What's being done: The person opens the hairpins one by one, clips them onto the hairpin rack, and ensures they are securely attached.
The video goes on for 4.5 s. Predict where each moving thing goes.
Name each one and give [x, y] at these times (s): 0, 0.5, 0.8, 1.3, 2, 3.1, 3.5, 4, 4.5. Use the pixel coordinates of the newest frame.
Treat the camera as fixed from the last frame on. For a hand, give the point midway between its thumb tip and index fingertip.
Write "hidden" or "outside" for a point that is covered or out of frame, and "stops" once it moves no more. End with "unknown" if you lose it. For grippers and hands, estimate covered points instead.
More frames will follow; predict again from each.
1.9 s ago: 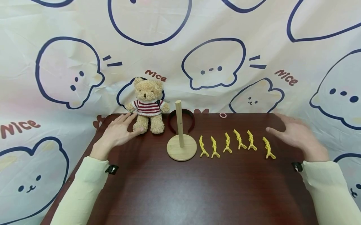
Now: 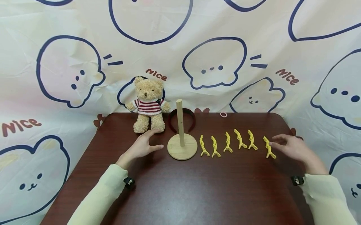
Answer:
yellow hair clip: [269, 148] [269, 148] [269, 148] [269, 147] [268, 147] [270, 142] [264, 140] [250, 138] [231, 139]
left hand: [158, 138] [164, 142] [167, 144] [170, 146] stops
right hand: [267, 141] [265, 148] [266, 151] [267, 154] [266, 157] [274, 151] [269, 145] [256, 143] [237, 145]

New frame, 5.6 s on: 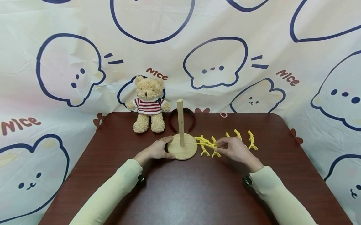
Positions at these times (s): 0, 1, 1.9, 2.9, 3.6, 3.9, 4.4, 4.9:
yellow hair clip: [206, 142] [191, 141] [184, 139] stops
right hand: [211, 148] [194, 145] [189, 143] [191, 142] [206, 138] [215, 137] [232, 137] [243, 140]

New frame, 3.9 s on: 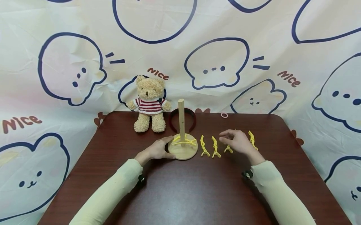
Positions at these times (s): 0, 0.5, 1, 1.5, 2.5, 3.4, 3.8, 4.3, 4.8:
yellow hair clip: [252, 139] [252, 139] [252, 139] [252, 140] [253, 139] [254, 139] [253, 137] [242, 134] [226, 136]
right hand: [216, 137] [233, 138] [243, 141] [249, 145] [253, 146] [257, 147] [257, 143] [247, 138] [232, 141]

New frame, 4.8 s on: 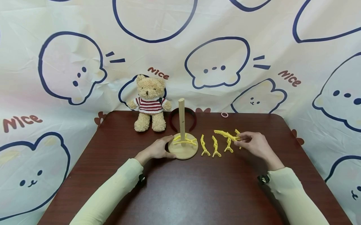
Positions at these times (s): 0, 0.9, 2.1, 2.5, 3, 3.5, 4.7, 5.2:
yellow hair clip: [226, 135] [206, 137] [187, 136] stops
right hand: [232, 141] [211, 143] [193, 140] [192, 139] [191, 139] [191, 138] [207, 137] [219, 140]

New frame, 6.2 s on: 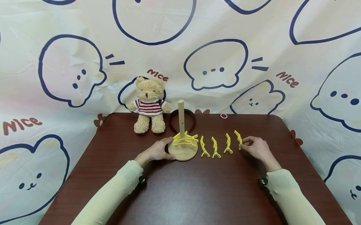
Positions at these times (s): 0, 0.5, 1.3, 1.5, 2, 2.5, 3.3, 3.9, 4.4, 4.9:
yellow hair clip: [240, 139] [240, 139] [241, 139] [242, 139] [242, 138] [237, 134] [221, 132] [208, 133] [198, 132] [190, 132]
right hand: [237, 144] [240, 146] [243, 147] [244, 146] [246, 143] [242, 138] [226, 137] [214, 138] [205, 138] [196, 137]

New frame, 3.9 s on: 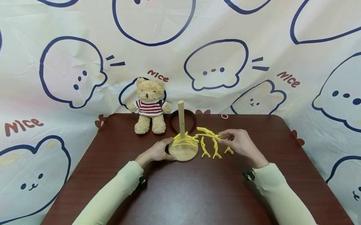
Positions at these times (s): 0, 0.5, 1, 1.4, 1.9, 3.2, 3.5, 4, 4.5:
yellow hair clip: [208, 134] [198, 133] [190, 133] [187, 132] stops
right hand: [215, 139] [205, 138] [196, 137] [193, 136] [192, 136] [197, 136] [205, 136] [218, 142] [225, 150]

